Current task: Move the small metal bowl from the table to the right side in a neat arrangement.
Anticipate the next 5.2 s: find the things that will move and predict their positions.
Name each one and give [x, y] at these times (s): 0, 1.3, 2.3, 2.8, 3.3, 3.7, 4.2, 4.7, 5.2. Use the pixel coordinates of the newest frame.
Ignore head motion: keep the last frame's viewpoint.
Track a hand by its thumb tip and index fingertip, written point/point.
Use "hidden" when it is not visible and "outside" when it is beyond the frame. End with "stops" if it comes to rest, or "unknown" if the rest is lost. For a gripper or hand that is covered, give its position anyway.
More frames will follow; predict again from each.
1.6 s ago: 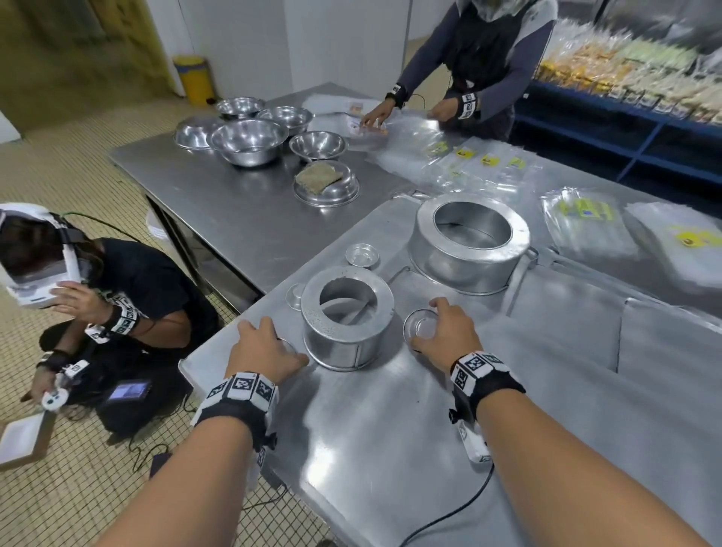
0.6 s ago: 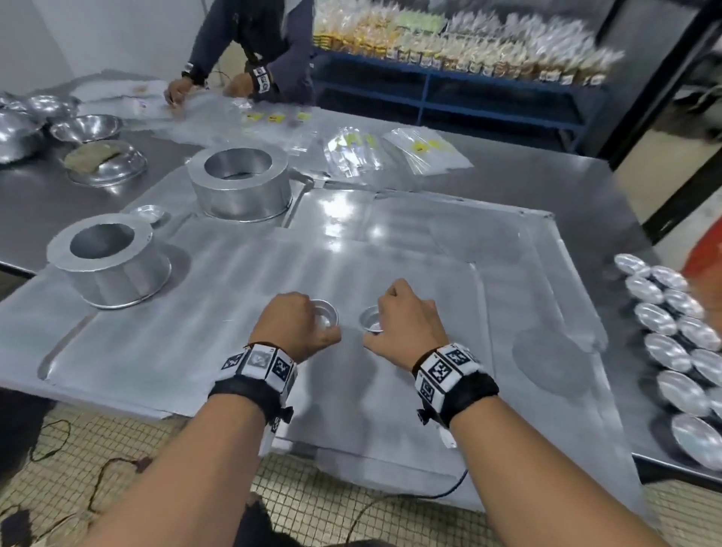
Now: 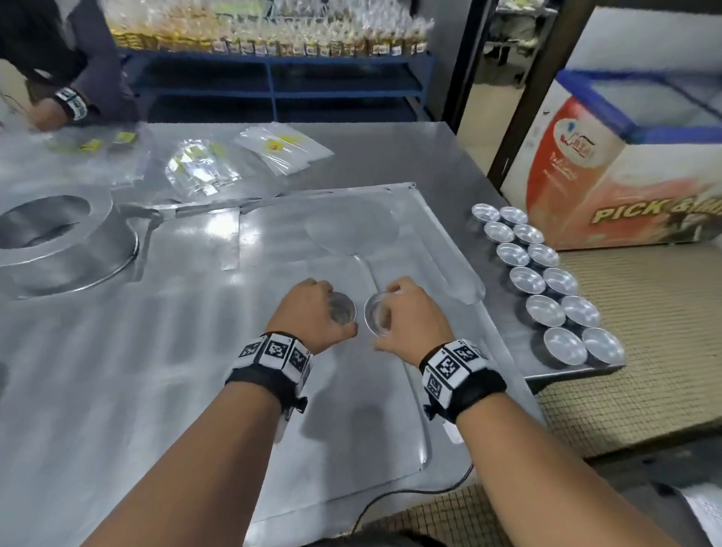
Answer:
small metal bowl: [340, 308] [486, 189] [478, 196] stops
small metal bowl: [379, 312] [512, 187] [497, 192] stops
left hand: [359, 326]/[334, 300] [504, 190]/[485, 190] [481, 189]/[471, 186] [460, 197]/[448, 199] [366, 271]/[355, 262] [243, 334]/[227, 323] outside outside outside
right hand: [371, 350]/[383, 328] [508, 200]/[512, 186] [496, 198]/[497, 184] [483, 200]/[492, 187] [381, 281]/[383, 262] [268, 334]/[265, 309] outside outside outside

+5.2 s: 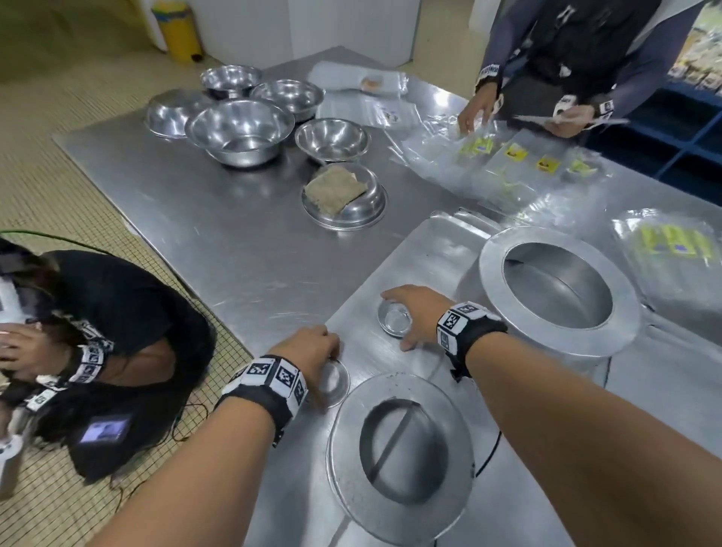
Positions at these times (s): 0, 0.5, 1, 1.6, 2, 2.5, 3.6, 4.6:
small metal bowl: [331, 381] [330, 379] [336, 387] outside outside hidden outside outside
small metal bowl: [395, 317] [407, 316] [469, 339] outside outside outside outside outside
left hand: [330, 404]/[334, 362] [325, 391]/[325, 352] [339, 393]/[314, 347] outside outside outside outside outside
right hand: [404, 350]/[385, 294] [416, 352]/[397, 291] [478, 387]/[462, 306] outside outside unknown

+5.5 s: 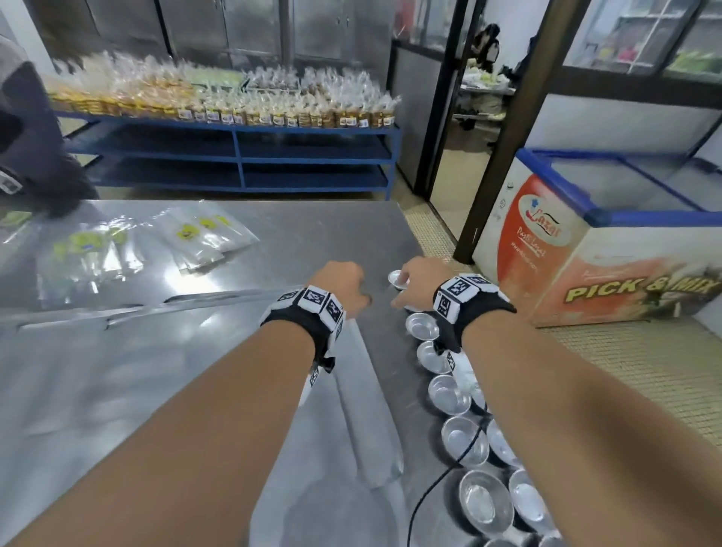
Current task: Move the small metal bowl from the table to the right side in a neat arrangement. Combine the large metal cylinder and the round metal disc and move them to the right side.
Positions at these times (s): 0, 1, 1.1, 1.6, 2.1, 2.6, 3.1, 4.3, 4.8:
left hand: [369, 299]/[357, 291] outside outside outside outside outside outside outside outside
right hand: [392, 306]/[401, 292] outside outside outside outside outside outside outside outside

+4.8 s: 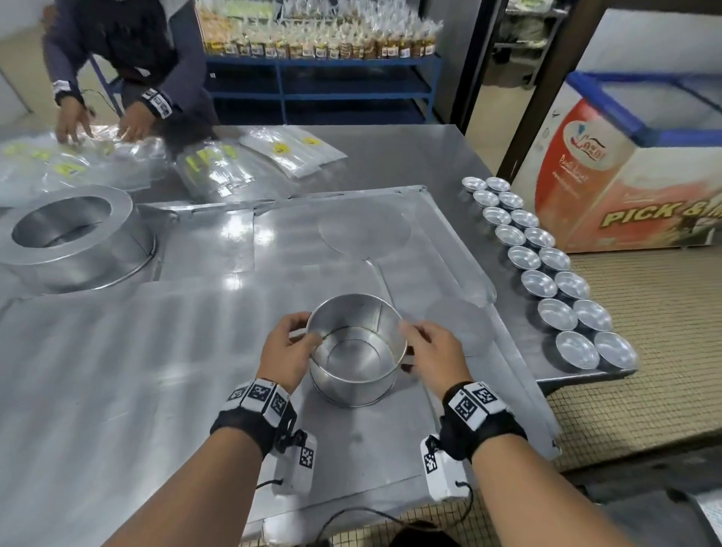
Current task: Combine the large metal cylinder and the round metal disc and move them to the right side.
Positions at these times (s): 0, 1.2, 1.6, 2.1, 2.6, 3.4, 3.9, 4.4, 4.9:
smaller metal cylinder pan: [355, 348] [355, 348] [353, 350] [355, 348] [382, 236] [455, 127] [450, 144] [447, 154] [445, 154]
small round metal disc: [460, 323] [416, 239] [358, 337] [352, 360] [380, 240] [458, 129] [454, 146] hidden hidden
left hand: [320, 335]/[317, 317] [313, 313]/[320, 308] [310, 317]/[318, 313] [317, 327]/[317, 322] [338, 248]/[330, 234] [437, 134]/[429, 127] [438, 152]/[437, 150] [446, 150]/[443, 155] [408, 138]/[408, 143]
right hand: [398, 327]/[398, 336] [439, 237]/[439, 227] [376, 318]/[374, 310] [372, 315]/[373, 293] [412, 259]/[410, 255] [472, 143]/[470, 149] [465, 149]/[467, 152] [457, 154]/[461, 156] [427, 137]/[436, 144]

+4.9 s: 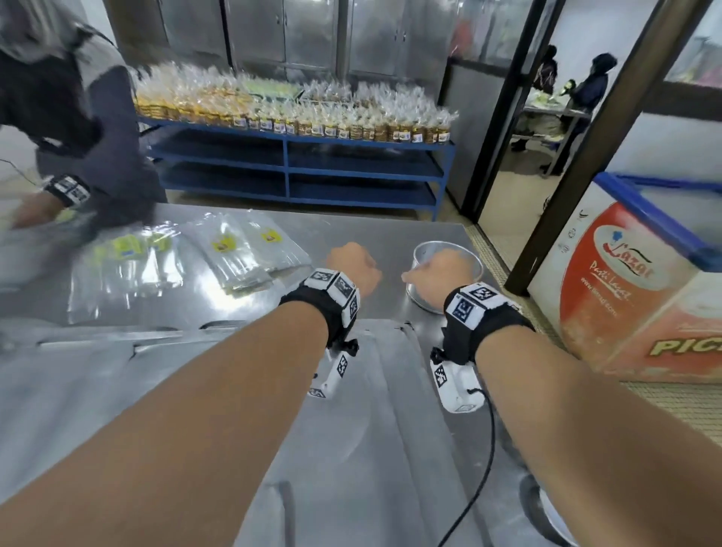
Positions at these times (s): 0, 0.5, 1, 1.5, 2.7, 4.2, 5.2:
left hand: [373, 272]/[375, 279] outside outside outside unknown
right hand: [405, 273]/[418, 286] [29, 346]/[30, 357] outside outside outside outside [325, 483]/[349, 473]

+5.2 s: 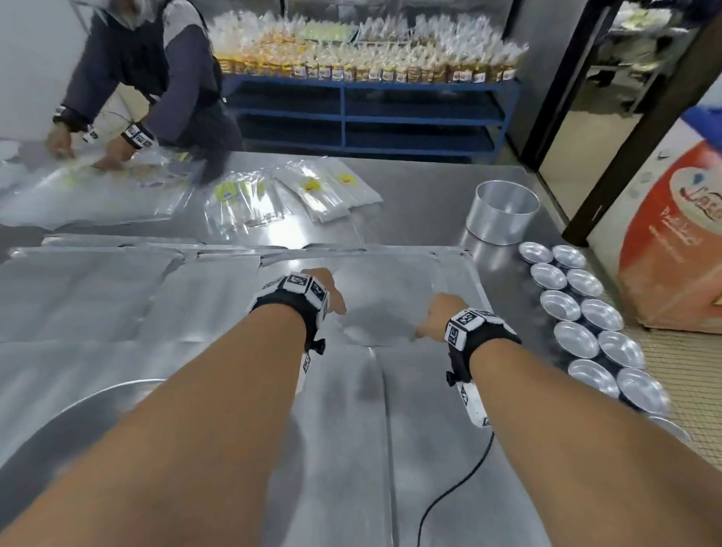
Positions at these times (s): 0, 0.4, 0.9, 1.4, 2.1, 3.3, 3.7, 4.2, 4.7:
large metal cylinder pan: [79, 445] [79, 445] [79, 445] [79, 445] [79, 445] [79, 445] [79, 445] [214, 433] [220, 411]
large round metal disc: [381, 299] [385, 307] [384, 306] [381, 296] [274, 311] [162, 442] [167, 448] [166, 478] [175, 455]
left hand: [345, 311]/[326, 303] [361, 301]/[339, 299] [367, 298]/[332, 292] [354, 292]/[329, 299] [174, 325]/[136, 295] outside/[4, 459] outside/[23, 442] outside outside/[16, 522]
right hand: [412, 336]/[431, 328] [406, 294]/[428, 294] [408, 290]/[434, 285] [410, 274]/[417, 266] [328, 341]/[348, 332] [193, 448]/[200, 450] [206, 437]/[203, 425] [231, 449]/[229, 437] [223, 494]/[229, 486]

